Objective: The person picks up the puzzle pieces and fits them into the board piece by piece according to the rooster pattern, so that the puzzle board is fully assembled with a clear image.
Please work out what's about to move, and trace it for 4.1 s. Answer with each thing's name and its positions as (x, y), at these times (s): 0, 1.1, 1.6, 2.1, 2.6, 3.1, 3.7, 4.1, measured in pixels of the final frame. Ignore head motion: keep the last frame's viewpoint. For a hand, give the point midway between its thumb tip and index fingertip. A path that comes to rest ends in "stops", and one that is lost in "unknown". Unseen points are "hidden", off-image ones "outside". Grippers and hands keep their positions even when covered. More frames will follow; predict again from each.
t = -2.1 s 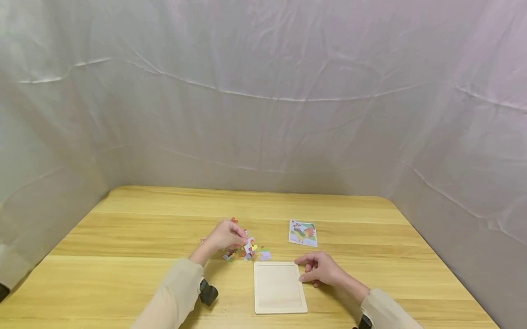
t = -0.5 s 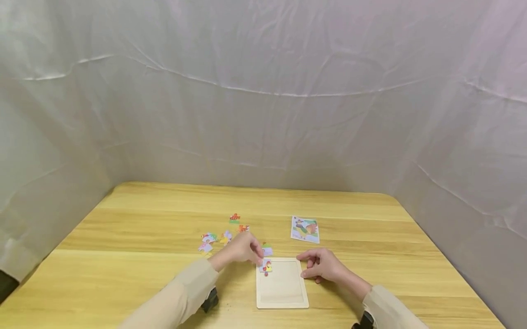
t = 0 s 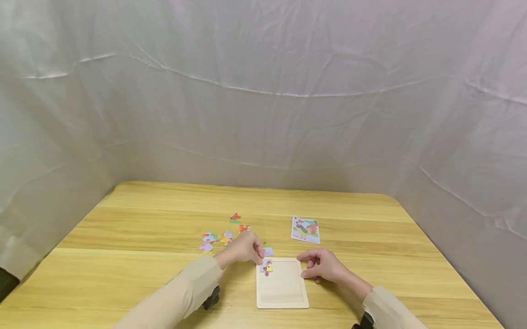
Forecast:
left hand: (263, 261) (268, 262) (268, 266) (267, 268) (265, 267) (264, 267) (255, 251) (239, 234)

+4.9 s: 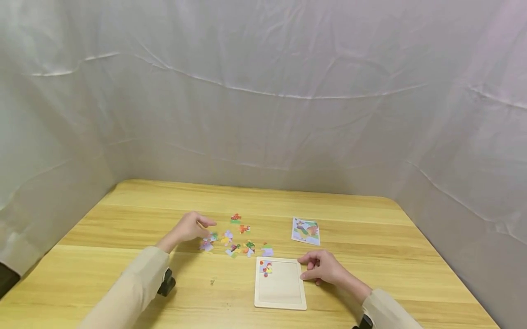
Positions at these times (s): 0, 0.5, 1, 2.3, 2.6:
pale blue and green puzzle piece: (212, 237) (212, 237) (211, 237) (212, 229) (219, 225)

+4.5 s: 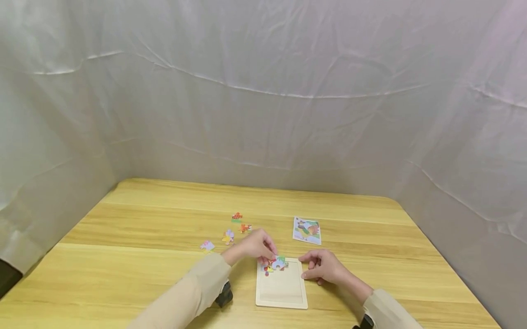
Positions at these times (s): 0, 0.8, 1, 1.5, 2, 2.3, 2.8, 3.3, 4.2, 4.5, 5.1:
left hand: (277, 258) (268, 262) (266, 264) (267, 264) (270, 264) (276, 263) (277, 263) (277, 262) (268, 263) (265, 263) (273, 266)

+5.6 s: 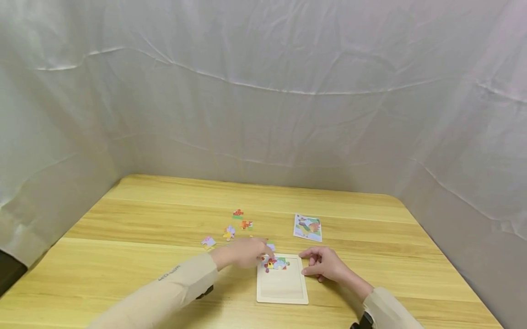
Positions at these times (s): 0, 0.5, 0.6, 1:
left hand: (269, 259) (259, 234) (256, 230) (243, 215)

